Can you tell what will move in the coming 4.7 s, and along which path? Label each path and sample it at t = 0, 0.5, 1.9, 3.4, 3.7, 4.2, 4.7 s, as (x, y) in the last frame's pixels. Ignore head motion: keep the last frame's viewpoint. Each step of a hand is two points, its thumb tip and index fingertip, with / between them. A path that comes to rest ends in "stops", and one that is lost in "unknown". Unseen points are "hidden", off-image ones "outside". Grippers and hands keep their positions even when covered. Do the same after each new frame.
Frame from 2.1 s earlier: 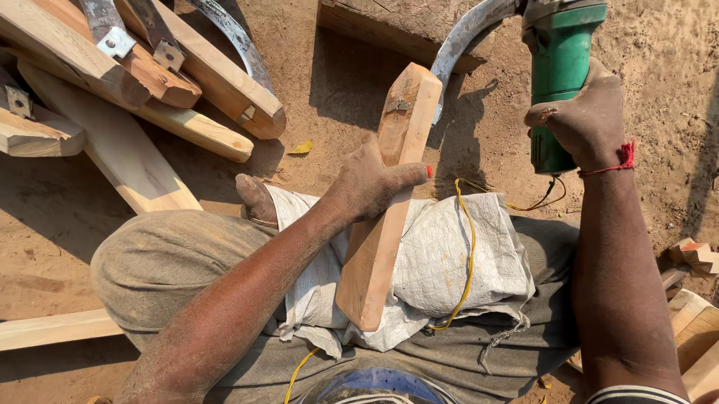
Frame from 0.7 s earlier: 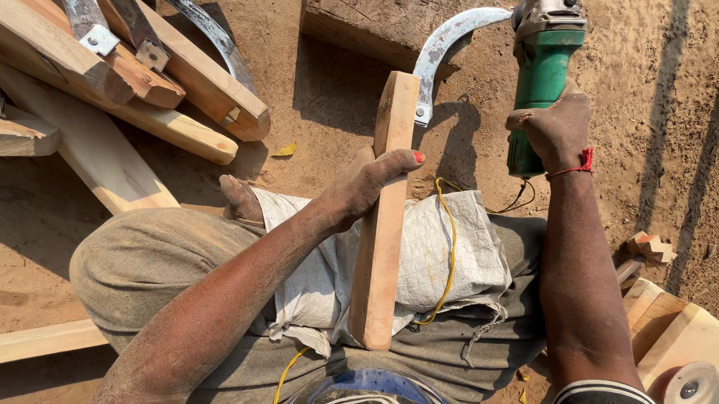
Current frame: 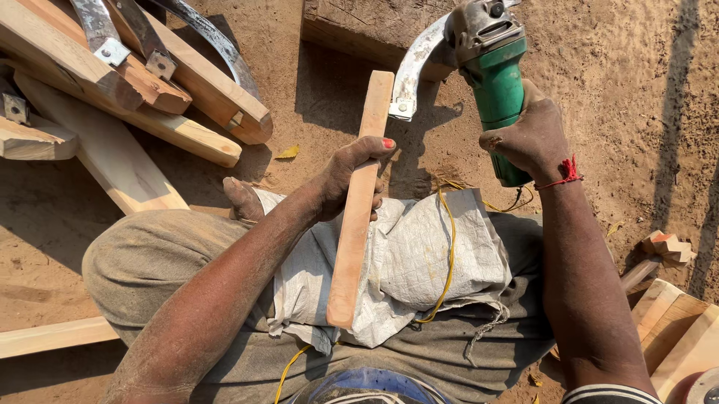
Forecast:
wooden board with curved metal blade: (361, 200) (336, 204) (274, 109) (298, 79) stops
green angle grinder: (498, 90) (465, 95) (541, 60) (463, 69) (464, 71) (479, 86) (459, 71)
left hand: (384, 143)/(381, 172) (361, 145)/(363, 170) (206, 111)/(219, 98) (283, 97)/(278, 80) (284, 81)/(280, 67) (282, 92)/(274, 66) (286, 94)/(277, 66)
right hand: (484, 142)/(495, 100) (462, 141)/(477, 100) (506, 106)/(527, 72) (466, 120)/(474, 68) (468, 123)/(473, 72) (468, 139)/(485, 100) (456, 122)/(470, 81)

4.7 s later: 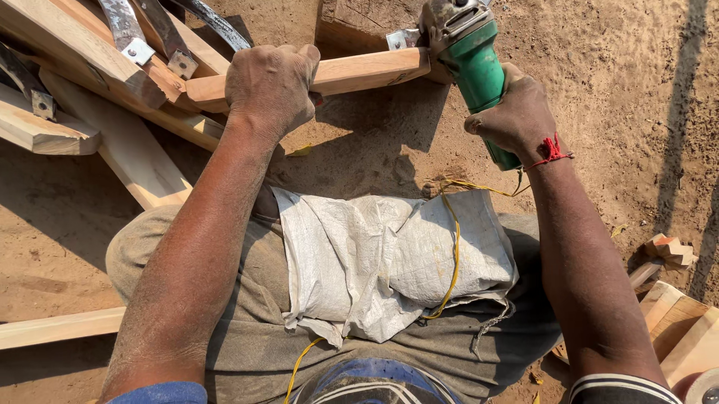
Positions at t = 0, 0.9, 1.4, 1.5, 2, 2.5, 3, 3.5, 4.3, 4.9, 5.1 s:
wooden board with curved metal blade: (319, 79) (323, 76) (320, 78) (320, 78) (319, 80) (320, 80) (323, 78) (323, 79) (321, 82) (304, 89) (295, 92)
green angle grinder: (477, 74) (483, 62) (479, 84) (495, 75) (495, 86) (498, 64) (494, 55) (492, 47) (498, 69) (455, 80) (473, 69)
left hand: (309, 93)/(301, 67) (312, 95)/(302, 68) (305, 93)/(299, 72) (303, 85)/(301, 68) (303, 98)/(299, 74) (306, 98)/(300, 72) (309, 94)/(305, 74) (307, 90)/(304, 74) (301, 94)/(299, 79) (379, 107)/(352, 105) (330, 65)/(324, 60)
right hand: (473, 124)/(488, 84) (478, 116)/(489, 75) (480, 129)/(492, 91) (483, 127)/(501, 90) (485, 128)/(505, 95) (481, 116)/(501, 90) (487, 105)/(504, 75) (489, 100)/(506, 73) (483, 121)/(502, 93) (457, 128)/(472, 99) (462, 111)/(481, 82)

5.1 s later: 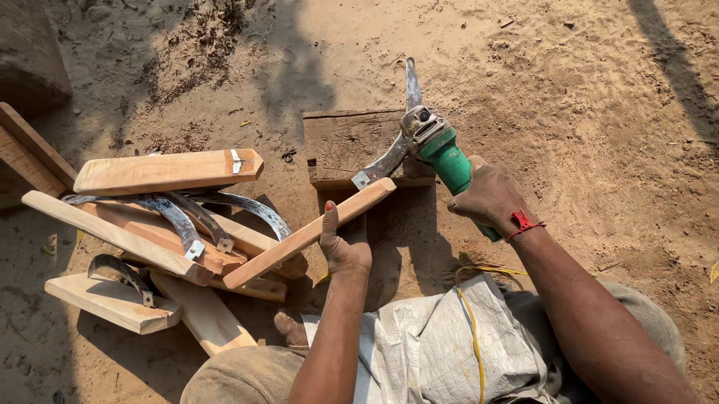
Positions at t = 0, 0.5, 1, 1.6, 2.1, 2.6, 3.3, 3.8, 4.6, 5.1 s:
wooden board with curved metal blade: (311, 232) (227, 232) (194, 217) (197, 212) (211, 213) (211, 208) (295, 216) (294, 206) (227, 204) (183, 214)
green angle grinder: (449, 166) (426, 225) (463, 180) (421, 211) (467, 151) (465, 152) (466, 182) (456, 187) (415, 204) (417, 209)
left hand: (329, 206)/(331, 199) (274, 225)/(265, 216) (236, 207)/(244, 200) (257, 201)/(242, 200) (246, 205)/(216, 215) (256, 202)/(240, 199) (245, 204)/(242, 207) (271, 202)/(244, 209) (298, 206)/(284, 191) (281, 208)/(228, 202)
right hand: (454, 203)/(464, 172) (451, 265)/(440, 228) (461, 229)/(469, 182) (437, 257)/(428, 200) (473, 192)/(473, 147) (472, 200)/(472, 156) (467, 218)/(463, 177) (461, 227)/(460, 188) (431, 251)/(427, 210) (435, 255)/(431, 209)

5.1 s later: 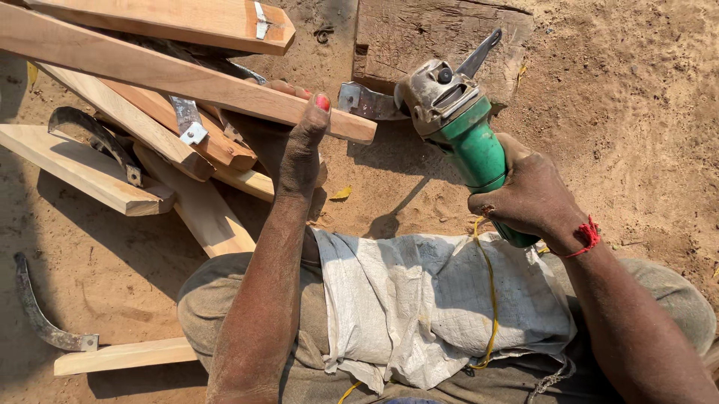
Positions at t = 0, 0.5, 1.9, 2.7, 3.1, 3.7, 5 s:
wooden board with curved metal blade: (191, 83) (203, 86) (269, 81) (264, 62) (249, 71) (248, 64) (284, 56)
green angle grinder: (472, 146) (481, 142) (516, 140) (463, 162) (481, 131) (522, 75) (490, 143)
left hand: (320, 106)/(247, 82) (294, 100)/(280, 91) (308, 82)/(307, 84) (339, 81)/(281, 77) (310, 88)/(303, 89) (317, 94)/(316, 97) (372, 94)/(351, 90)
right hand: (479, 203)/(484, 150) (481, 192)/(491, 140) (511, 193)/(527, 148) (463, 217)/(472, 174) (481, 183)/(496, 142) (516, 131)/(532, 88) (477, 194)/(492, 152)

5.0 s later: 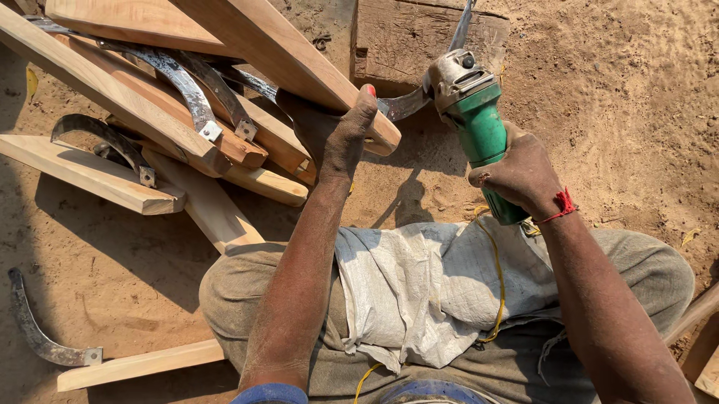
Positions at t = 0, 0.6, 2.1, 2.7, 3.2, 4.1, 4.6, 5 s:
wooden board with curved metal blade: (292, 58) (298, 62) (272, 73) (273, 70) (283, 78) (299, 72) (308, 74) (302, 71)
green angle grinder: (480, 132) (466, 139) (499, 80) (488, 80) (480, 90) (459, 124) (462, 119) (487, 76)
left hand: (375, 90)/(351, 90) (376, 99)/(362, 97) (319, 87)/(288, 88) (321, 87)/(293, 85) (326, 90)/(303, 90) (344, 83)/(289, 72) (351, 85)/(315, 79) (348, 88)/(282, 65)
right hand: (473, 178)/(482, 141) (460, 192)/(467, 155) (501, 126)/(506, 83) (494, 120)/(499, 78) (475, 141)/(483, 101) (458, 176)/(464, 137) (458, 169)/(465, 132) (487, 122)/(494, 83)

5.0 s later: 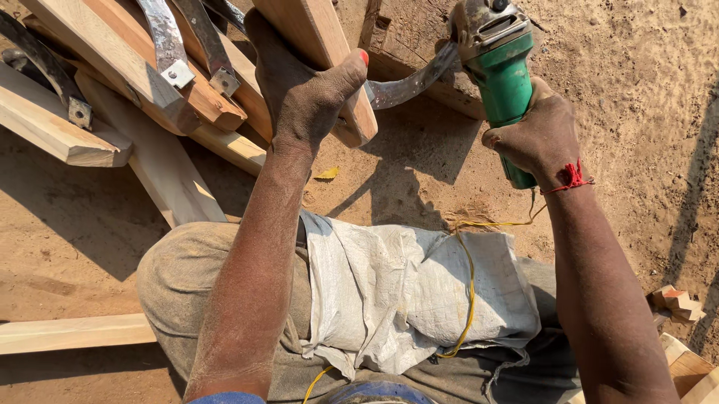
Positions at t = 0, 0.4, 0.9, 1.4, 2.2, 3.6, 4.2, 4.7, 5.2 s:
wooden board with curved metal blade: (309, 28) (284, 6) outside (472, 162) (457, 260) (487, 259) (272, 26) (275, 33) (269, 27)
green angle grinder: (504, 88) (476, 117) (504, 74) (547, 109) (483, 178) (571, 144) (525, 85) (449, 179) (521, 91)
left hand: (360, 64)/(285, 14) (349, 66)/(317, 52) (348, 83)/(348, 86) (443, 167)/(439, 105) (469, 263)/(483, 258) (477, 248)/(503, 224) (315, 47)/(264, 4) (315, 40)/(305, 37) (309, 42)/(277, 21)
right hand: (492, 137)/(508, 97) (475, 166)/(486, 122) (501, 128)/(517, 84) (532, 154)/(542, 117) (489, 224)/(489, 173) (544, 181)/(564, 158) (513, 135)/(530, 98) (452, 228)/(457, 177) (506, 143)/(530, 111)

